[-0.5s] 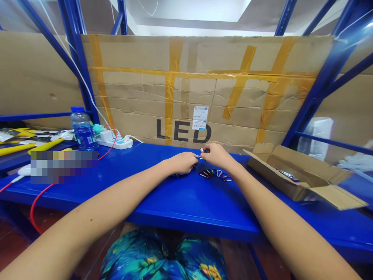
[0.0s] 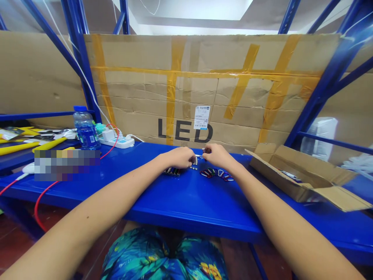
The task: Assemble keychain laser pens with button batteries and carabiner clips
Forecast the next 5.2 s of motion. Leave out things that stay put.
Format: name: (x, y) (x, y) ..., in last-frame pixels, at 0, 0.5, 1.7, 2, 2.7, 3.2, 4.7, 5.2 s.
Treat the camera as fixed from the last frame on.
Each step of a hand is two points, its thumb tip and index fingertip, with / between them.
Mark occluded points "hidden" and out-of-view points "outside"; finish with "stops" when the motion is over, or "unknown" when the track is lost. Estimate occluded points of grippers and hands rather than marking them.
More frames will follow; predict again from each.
red laser pen: (205, 151) (203, 147) (204, 149) (203, 149) (201, 151) (200, 150) (199, 152) (194, 148)
left hand: (189, 163)/(191, 166) (187, 166)/(188, 167) (192, 160)/(194, 163) (192, 168)/(194, 170) (197, 151)/(198, 150) (197, 151)/(200, 151) (197, 152)/(199, 153) (193, 144)/(194, 144)
right hand: (205, 155)/(204, 155) (204, 151)/(201, 151) (206, 152)/(201, 150) (206, 153)/(200, 152) (204, 155)/(199, 155) (203, 155)/(199, 155) (201, 156)/(199, 156) (197, 153)/(193, 147)

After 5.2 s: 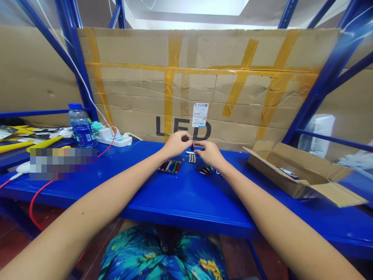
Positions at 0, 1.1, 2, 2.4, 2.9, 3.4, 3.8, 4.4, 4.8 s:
left hand: (191, 142)/(192, 142) (194, 145)/(198, 145) (195, 146)/(196, 146) (195, 146)/(195, 145) (194, 144)/(194, 147) (195, 146)/(196, 147) (196, 147)/(196, 148) stops
right hand: (195, 151)/(191, 145) (198, 143)/(198, 144) (195, 144)/(196, 147) (198, 146)/(194, 147) (200, 146)/(197, 150) (200, 145)/(202, 152) (199, 145)/(203, 153) (202, 148)/(200, 151) (202, 148)/(203, 155)

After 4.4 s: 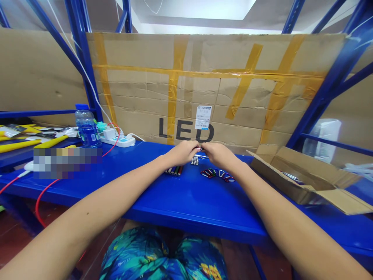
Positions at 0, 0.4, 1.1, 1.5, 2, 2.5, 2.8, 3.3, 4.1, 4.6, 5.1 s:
red carabiner clip: (205, 174) (205, 174) (205, 174) (203, 174) (199, 160) (202, 151) (203, 150) (203, 147) (201, 145) (203, 148) (206, 156)
left hand: (199, 149)/(199, 152) (202, 150)/(200, 152) (199, 150)/(197, 152) (196, 147)/(195, 149) (196, 149)/(198, 146) (197, 147)/(197, 148) (197, 147)/(197, 148) (198, 148)/(197, 147) (196, 146)/(196, 146) (191, 141)/(192, 140) (198, 137)/(199, 139)
right hand: (205, 150)/(203, 154) (205, 150)/(206, 157) (201, 150)/(203, 158) (203, 174)/(204, 174) (200, 157)/(201, 161) (199, 146)/(202, 148) (201, 146)/(206, 147) (203, 147)/(206, 149) (201, 147)/(200, 150) (203, 149)/(200, 149) (198, 150)/(202, 152)

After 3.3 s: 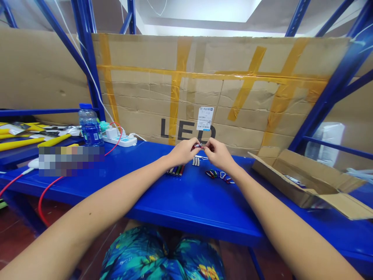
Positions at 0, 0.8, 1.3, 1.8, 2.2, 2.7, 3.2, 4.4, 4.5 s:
red carabiner clip: (205, 148) (203, 146) (205, 149) (208, 157) hidden hidden hidden hidden hidden
left hand: (200, 149)/(199, 148) (197, 147)/(198, 147) (193, 142)/(194, 141) (201, 138)/(201, 140) (184, 123)/(195, 134) (186, 124)/(196, 138) stops
right hand: (205, 148)/(208, 150) (203, 148)/(202, 151) (205, 150)/(202, 150) (200, 151)/(204, 153) (199, 153)/(204, 153) (199, 153)/(201, 153) (201, 154)/(194, 152) stops

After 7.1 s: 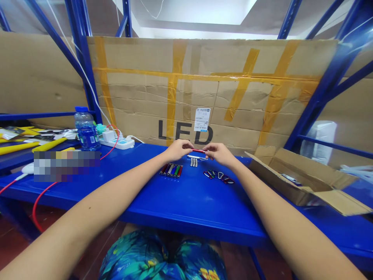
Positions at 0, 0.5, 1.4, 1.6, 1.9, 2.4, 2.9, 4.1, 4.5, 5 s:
red laser pen: (198, 151) (196, 150) (194, 156) stops
red laser pen: (180, 171) (180, 171) (180, 171) (180, 171) (180, 171) (180, 171) (180, 172) (209, 158) (204, 157) (202, 154)
left hand: (192, 150)/(194, 150) (190, 149)/(194, 150) (191, 154)/(192, 154) (189, 155)/(192, 154) (190, 153)/(191, 154) (184, 150)/(187, 151) (180, 165)/(180, 166) (193, 165)/(193, 169) (190, 166)/(192, 171) (188, 169)/(186, 170)
right hand: (204, 153)/(201, 151) (206, 151)/(199, 151) (206, 156)/(197, 157) (205, 156)/(196, 156) (204, 156)/(195, 154) (197, 156)/(190, 157) (189, 169)/(179, 172) (210, 163)/(209, 164) (205, 162)/(203, 162) (202, 158)/(199, 158)

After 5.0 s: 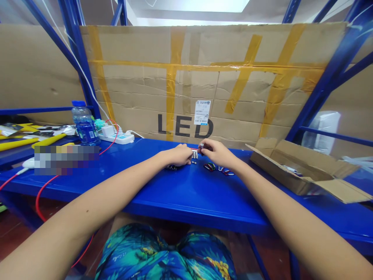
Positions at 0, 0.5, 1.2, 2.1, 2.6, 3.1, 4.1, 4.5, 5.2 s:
left hand: (189, 162)/(187, 163) (197, 143)/(197, 143) (201, 145)/(202, 147) (193, 162)/(192, 163) (190, 162)/(189, 163) (198, 145)/(200, 146) (192, 161)/(192, 163) (200, 144)/(200, 145) (200, 147)/(199, 146)

